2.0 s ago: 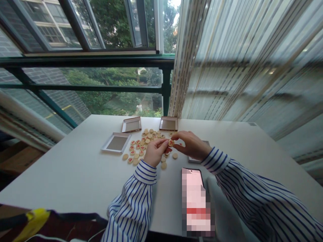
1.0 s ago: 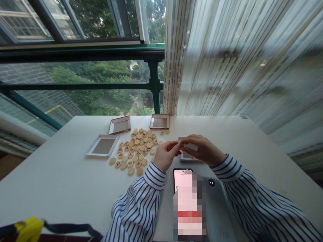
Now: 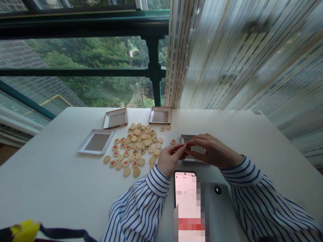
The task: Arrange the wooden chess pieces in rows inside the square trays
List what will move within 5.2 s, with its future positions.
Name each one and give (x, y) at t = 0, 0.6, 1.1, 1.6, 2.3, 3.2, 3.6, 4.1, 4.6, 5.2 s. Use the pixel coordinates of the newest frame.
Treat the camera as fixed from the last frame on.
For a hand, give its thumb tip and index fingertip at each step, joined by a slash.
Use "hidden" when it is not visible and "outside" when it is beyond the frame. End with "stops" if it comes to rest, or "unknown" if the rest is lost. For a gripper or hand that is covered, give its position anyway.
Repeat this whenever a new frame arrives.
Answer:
round wooden chess piece with red character: (185, 148) (187, 148) (190, 147) (193, 151) (191, 155) stops
left hand: (187, 147)/(187, 145) (187, 149)/(187, 147) (182, 149)/(182, 146) (182, 152)/(182, 147) (181, 154)/(183, 149) stops
right hand: (189, 154)/(186, 149) (191, 154)/(188, 151) (195, 152)/(192, 150) (198, 155)/(195, 154) (195, 156)/(195, 157) (194, 156)/(195, 157) stops

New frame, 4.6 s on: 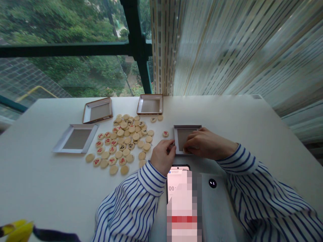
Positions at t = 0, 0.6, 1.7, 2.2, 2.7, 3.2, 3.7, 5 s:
left hand: (174, 147)/(176, 140) (174, 147)/(176, 140) (174, 147)/(176, 140) (174, 147)/(176, 140) (174, 147)/(176, 140) (174, 147)/(176, 140) (174, 147)/(175, 140) (140, 140)/(140, 132)
right hand: (189, 150)/(188, 153) (190, 149)/(188, 152) (189, 148)/(188, 153) (190, 148)/(189, 153) (189, 148)/(188, 153) (191, 146)/(187, 148) (207, 135)/(204, 135) (199, 136)/(195, 137)

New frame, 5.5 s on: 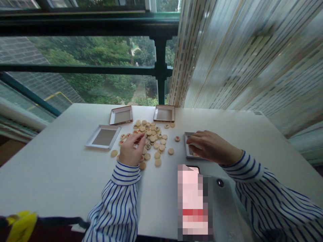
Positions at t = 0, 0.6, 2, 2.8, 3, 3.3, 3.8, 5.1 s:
round wooden chess piece with red character: (161, 147) (161, 147) (163, 145) (169, 143) (171, 143) (175, 144) (184, 145) (191, 145)
left hand: (145, 138)/(146, 134) (147, 142)/(148, 138) (148, 142)/(150, 138) (148, 143)/(150, 139) (149, 143)/(150, 138) (153, 143)/(153, 138) (177, 146)/(176, 140) (190, 145)/(189, 143)
right hand: (192, 147)/(189, 146) (169, 151)/(165, 146) (167, 150)/(162, 145) (171, 147)/(166, 143) (174, 148)/(168, 144) (178, 150)/(172, 144) (187, 151)/(182, 144) (196, 150)/(192, 144)

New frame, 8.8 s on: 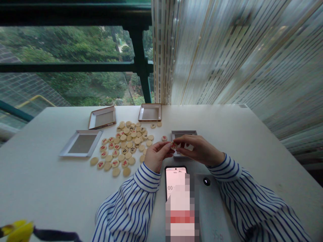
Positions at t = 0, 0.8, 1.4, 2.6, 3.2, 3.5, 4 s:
round wooden chess piece with red character: (174, 145) (175, 146) (175, 147) (176, 151) stops
left hand: (172, 144)/(172, 143) (173, 145)/(172, 144) (174, 145)/(173, 144) (174, 152)/(174, 147) stops
right hand: (179, 150)/(173, 143) (178, 150)/(173, 144) (179, 150)/(174, 145) (178, 152)/(176, 150) stops

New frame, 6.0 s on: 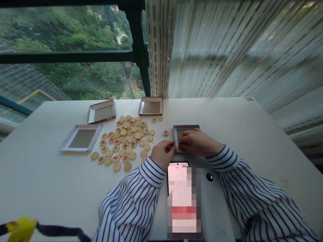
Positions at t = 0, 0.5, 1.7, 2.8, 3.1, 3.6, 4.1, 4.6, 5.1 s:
round wooden chess piece: hidden hidden hidden (158, 148) (158, 148) (158, 147) (157, 146) (151, 141) (150, 142)
left hand: (174, 148)/(176, 143) (175, 148)/(176, 143) (175, 149)/(176, 144) (130, 149)/(131, 144) (114, 146)/(117, 140) (134, 137)/(136, 132) (136, 140)/(138, 135) stops
right hand: (181, 147)/(182, 147) (186, 140)/(185, 141) (206, 146)/(202, 140) (186, 147)/(184, 146) (168, 151)/(164, 146) (163, 151)/(161, 146) (159, 150)/(161, 148) (152, 145)/(150, 141) (151, 146)/(149, 139)

